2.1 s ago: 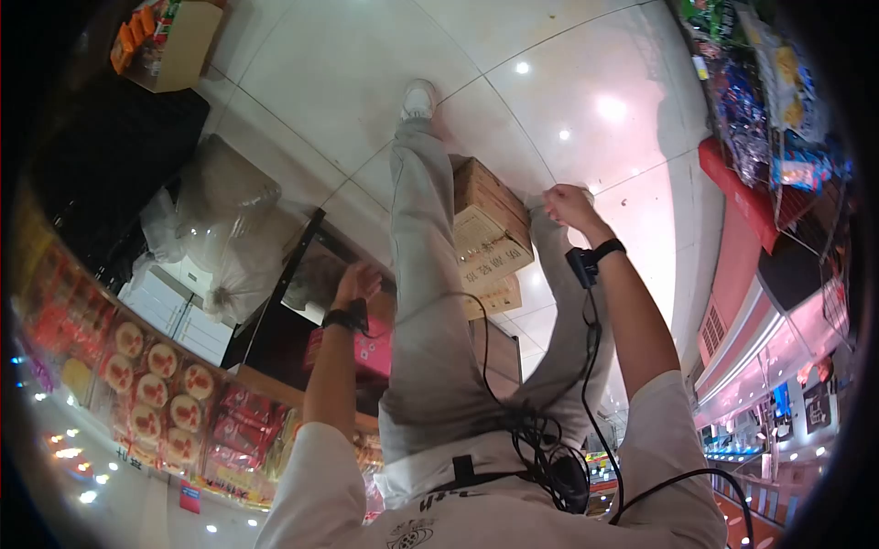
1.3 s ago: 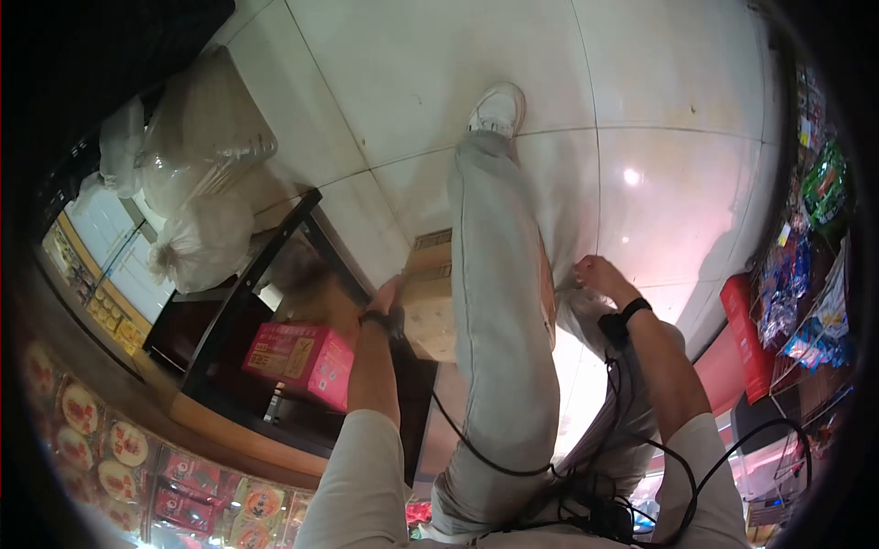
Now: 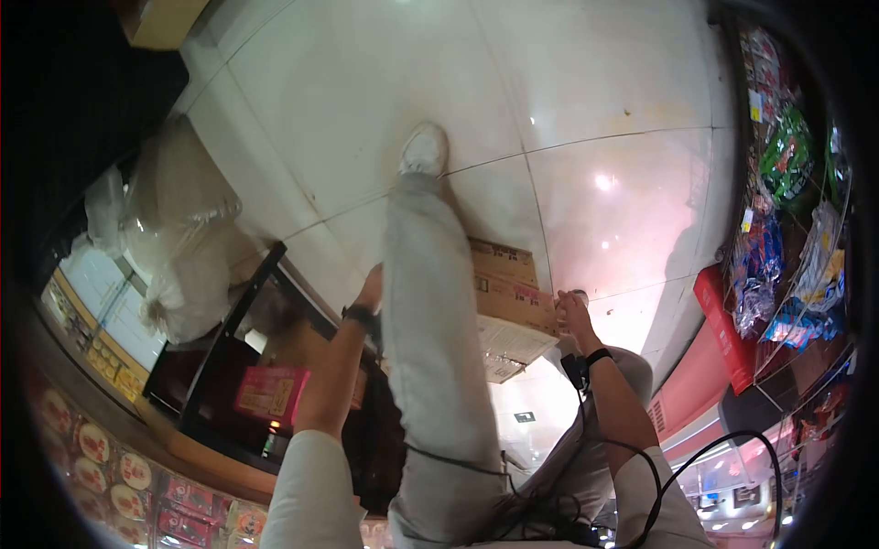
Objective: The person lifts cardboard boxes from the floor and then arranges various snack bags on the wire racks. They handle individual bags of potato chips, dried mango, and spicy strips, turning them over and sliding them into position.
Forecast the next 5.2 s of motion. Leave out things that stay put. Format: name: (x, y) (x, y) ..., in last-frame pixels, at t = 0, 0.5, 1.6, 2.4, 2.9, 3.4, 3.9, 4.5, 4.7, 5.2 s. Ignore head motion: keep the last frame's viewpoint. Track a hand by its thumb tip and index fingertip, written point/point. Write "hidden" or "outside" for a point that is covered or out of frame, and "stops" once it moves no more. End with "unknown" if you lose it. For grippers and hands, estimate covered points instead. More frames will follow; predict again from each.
brown cardboard box with printed characters: (497, 329) (476, 323) (477, 306) (490, 301) (552, 250) (635, 280) (703, 278) stops
brown cardboard box with barcode: (497, 261) (485, 255) (503, 238) (509, 233) (599, 186) hidden hidden hidden hidden hidden
left hand: (393, 263)/(403, 262) (347, 338)/(358, 340) (317, 236)/(323, 230) (465, 229)/(462, 228) (605, 185)/(583, 194) (746, 320)/(728, 315) (787, 125)/(783, 117) unknown
right hand: (560, 292)/(560, 293) (530, 279)/(533, 285) (546, 343)/(528, 345) (524, 330)/(508, 321) (604, 316)/(588, 301) (732, 275)/(715, 275) (771, 139)/(764, 140) unknown

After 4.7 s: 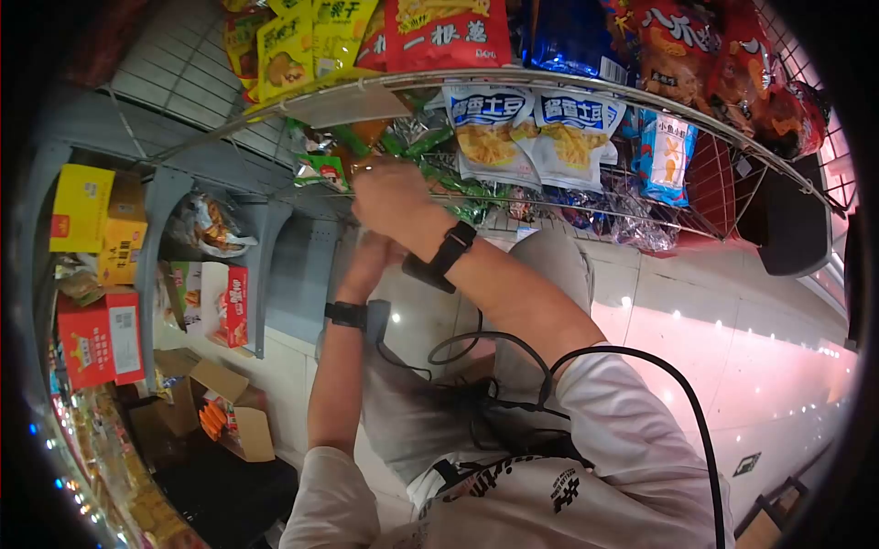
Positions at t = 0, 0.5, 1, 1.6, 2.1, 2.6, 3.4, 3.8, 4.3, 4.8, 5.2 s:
left hand: (389, 221)/(403, 216) (396, 230)/(403, 223) (446, 169)/(442, 157) (486, 132)/(479, 113) (469, 116)/(464, 95) (469, 139)/(463, 119) (482, 139)/(473, 124) (480, 136)/(476, 133) (482, 137)/(473, 124) (490, 147)/(481, 130) (483, 142)/(474, 123)
right hand: (359, 195)/(365, 185) (373, 182)/(387, 173) (483, 150)/(497, 141) (535, 123)/(535, 117) (540, 93)/(538, 94) (576, 108)/(580, 102) (584, 117)/(595, 123) (580, 117)/(590, 124) (577, 119)/(584, 123) (576, 129)/(599, 135) (579, 128)/(595, 136)

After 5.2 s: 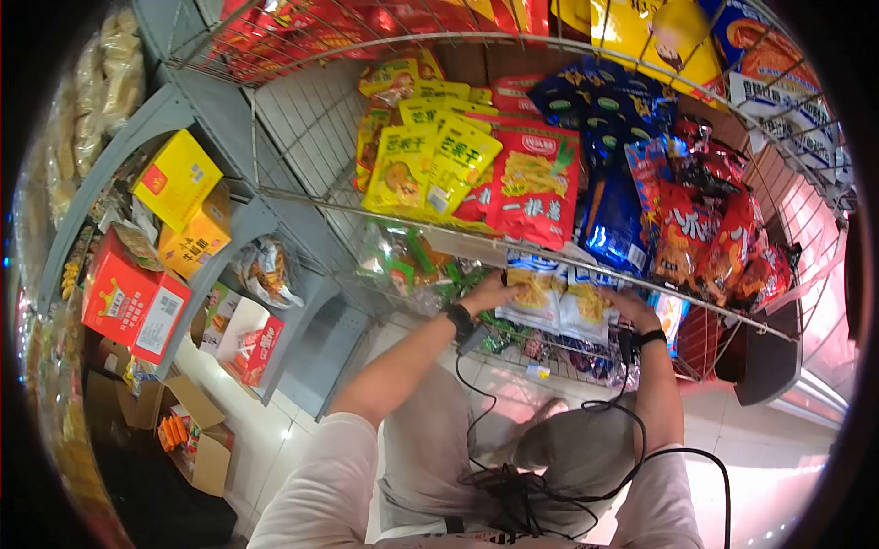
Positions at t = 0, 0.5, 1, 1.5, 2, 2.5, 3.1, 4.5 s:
left hand: (526, 288)/(522, 271) (524, 291)/(519, 272) (526, 294)/(523, 272) (514, 277)/(506, 266) (518, 278)/(510, 264) (535, 280)/(541, 257) (529, 303)/(539, 277) (530, 304)/(536, 278)
right hand: (601, 289)/(611, 296) (601, 289)/(613, 296) (602, 288)/(611, 296) (603, 287)/(615, 305) (614, 283)/(625, 305) (611, 282)/(619, 295) (647, 276)/(676, 272) (644, 289)/(679, 281)

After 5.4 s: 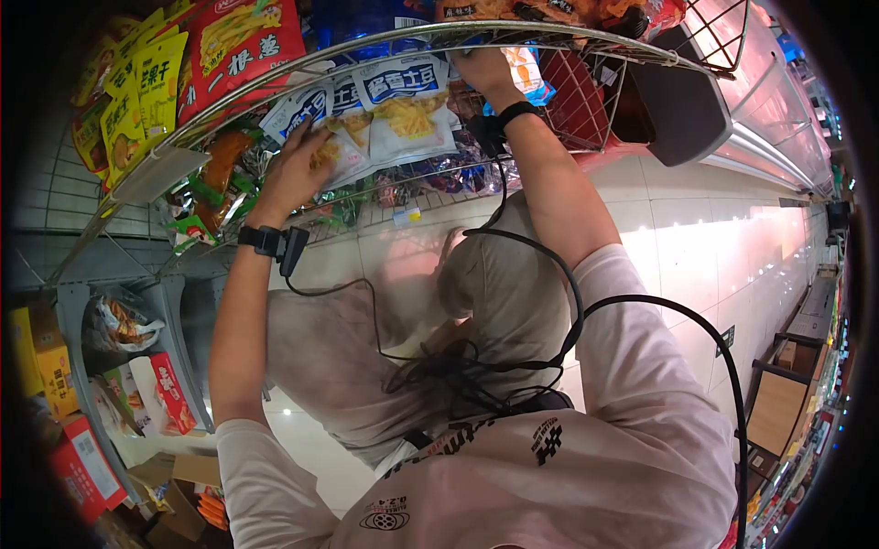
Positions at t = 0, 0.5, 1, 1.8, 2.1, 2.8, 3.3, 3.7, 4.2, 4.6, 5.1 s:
left hand: (329, 162)/(324, 130) (328, 164)/(324, 132) (327, 165)/(324, 132) (327, 164)/(325, 131) (327, 162)/(324, 131) (326, 161)/(322, 129) (327, 161)/(324, 128) (326, 161)/(332, 131) (339, 165)/(348, 126) (341, 166)/(348, 128) (329, 158)/(332, 125)
right hand: (450, 44)/(461, 40) (470, 54)/(472, 44) (461, 68)/(450, 61) (450, 55)/(449, 54) (423, 65)/(439, 87) (414, 99)/(450, 108) (411, 89)/(434, 92) (411, 84)/(440, 98) (411, 87)/(440, 100) (413, 83)/(427, 84) (417, 80)/(434, 84)

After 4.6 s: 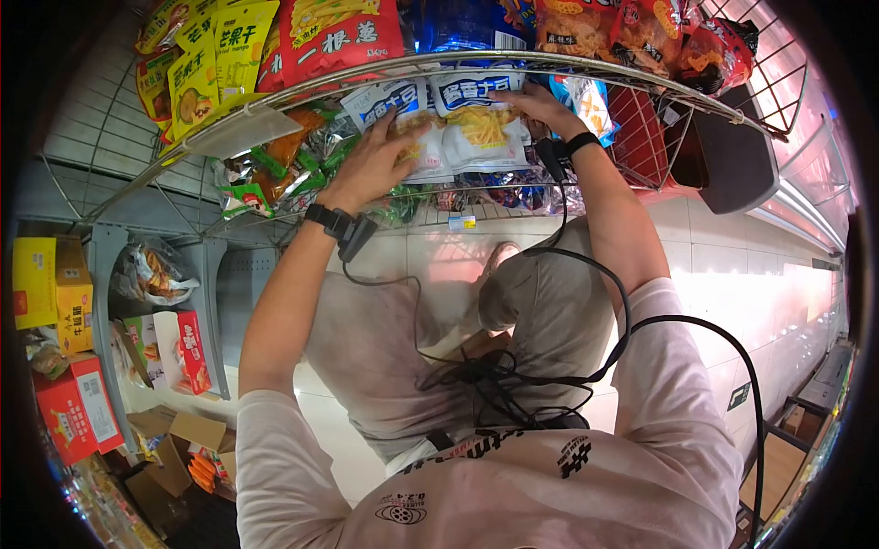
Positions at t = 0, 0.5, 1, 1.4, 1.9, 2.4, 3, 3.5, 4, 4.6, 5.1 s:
left hand: (414, 163)/(426, 127) (404, 152)/(411, 121) (385, 139)/(353, 124) (389, 138)/(364, 107) (390, 139)/(352, 112) (389, 139)/(356, 118) (381, 139)/(372, 132) (382, 138)/(372, 137) (375, 136)/(372, 141) (385, 136)/(381, 133) (397, 140)/(390, 131)
right hand: (493, 94)/(504, 98) (496, 92)/(510, 98) (498, 91)/(510, 96) (498, 94)/(515, 112) (499, 99)/(526, 122) (507, 98)/(532, 118) (508, 97)/(520, 109) (507, 96)/(517, 108) (501, 102)/(506, 95) stops

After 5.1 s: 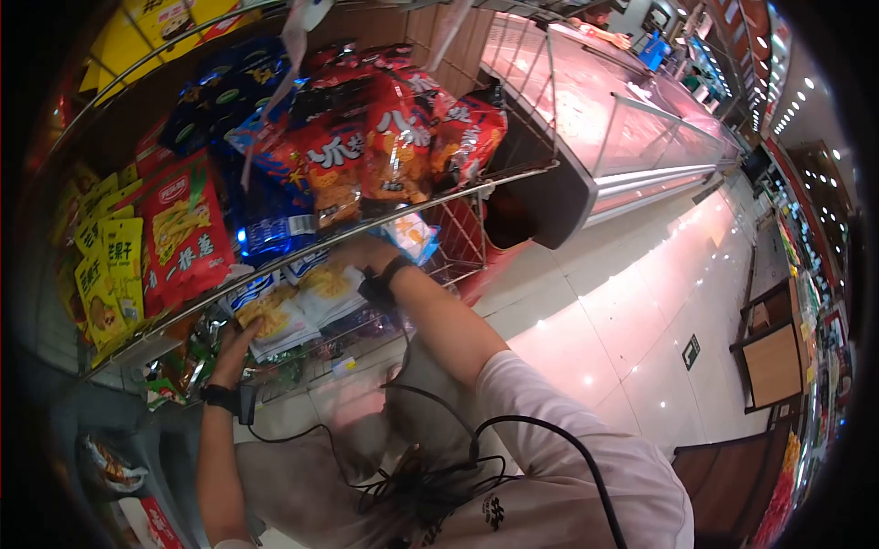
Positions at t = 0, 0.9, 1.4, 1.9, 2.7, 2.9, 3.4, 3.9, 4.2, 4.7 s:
left hand: (257, 320)/(253, 311) (249, 318)/(241, 303) (251, 323)/(254, 316) (251, 322)/(255, 314) (251, 322)/(255, 316) (253, 321)/(257, 317) (251, 321)/(256, 313) (257, 319)/(256, 312) (256, 322)/(256, 313) (239, 312)/(210, 291)
right hand: (331, 257)/(333, 250) (329, 250)/(333, 240) (327, 253)/(339, 249) (325, 255)/(341, 257) (327, 260)/(342, 254) (327, 259)/(337, 248) (320, 249)/(342, 238) (323, 247)/(339, 252) (328, 255)/(337, 249) (308, 248)/(309, 231)

